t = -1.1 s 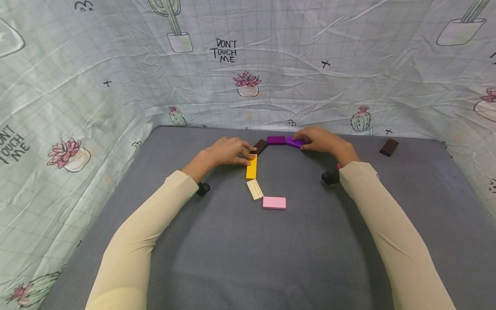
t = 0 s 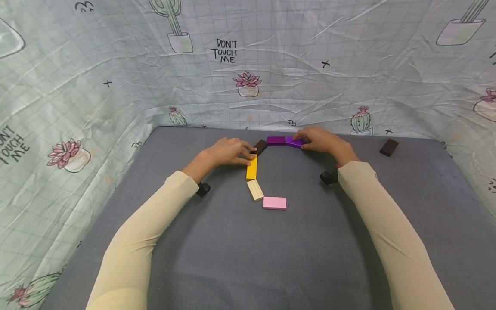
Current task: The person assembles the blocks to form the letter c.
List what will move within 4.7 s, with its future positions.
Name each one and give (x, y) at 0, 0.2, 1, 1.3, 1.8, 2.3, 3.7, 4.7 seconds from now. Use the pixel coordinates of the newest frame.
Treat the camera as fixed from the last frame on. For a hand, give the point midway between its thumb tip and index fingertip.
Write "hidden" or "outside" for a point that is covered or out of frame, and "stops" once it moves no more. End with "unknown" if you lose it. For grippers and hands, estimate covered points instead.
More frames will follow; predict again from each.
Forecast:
right hand: (297, 144) (297, 144) (298, 143) (307, 142) (322, 146) (333, 149) (358, 150) (388, 146)

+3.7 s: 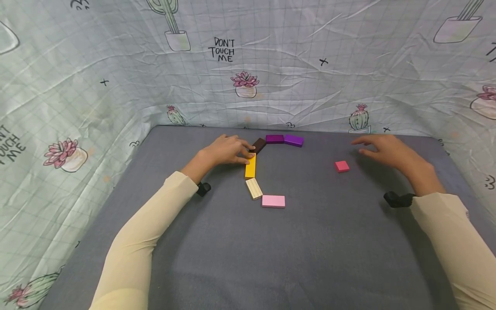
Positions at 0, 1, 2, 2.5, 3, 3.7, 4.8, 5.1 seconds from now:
dark brown block: hidden (388, 144) (389, 146) (388, 146) (385, 147) (367, 166) (317, 195) (308, 197)
left hand: (249, 161) (250, 160) (250, 160) (250, 161) (251, 163) (259, 183) (271, 206) (270, 207)
right hand: (357, 148) (386, 144) (385, 147) (385, 147) (381, 150) (362, 171) (313, 198) (302, 201)

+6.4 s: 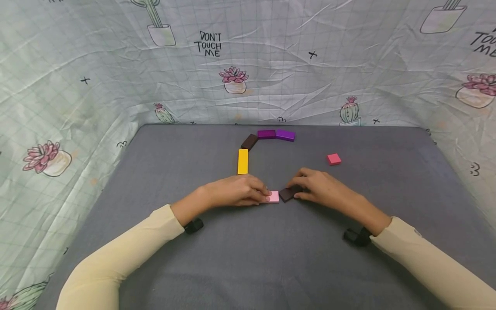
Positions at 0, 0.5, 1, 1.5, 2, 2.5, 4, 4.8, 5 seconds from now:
right hand: (289, 194) (290, 197) (292, 198) (292, 195) (292, 195) (295, 197) (335, 160) stops

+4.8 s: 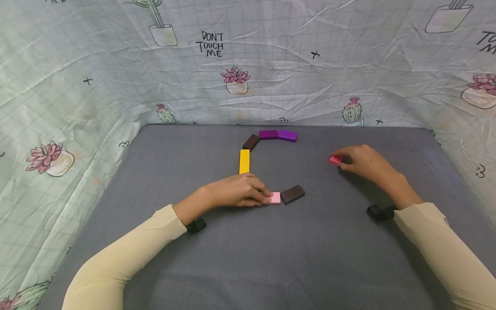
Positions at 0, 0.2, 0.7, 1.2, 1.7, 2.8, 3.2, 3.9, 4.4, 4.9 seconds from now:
small red block: (336, 160) (336, 161) (335, 160) (335, 161) (332, 165) (313, 181) (310, 183) (307, 183) (307, 185) (309, 187)
right hand: (335, 161) (335, 162) (334, 163) (332, 165) (330, 167) (312, 184) (307, 186) (304, 187) (301, 190) (303, 194)

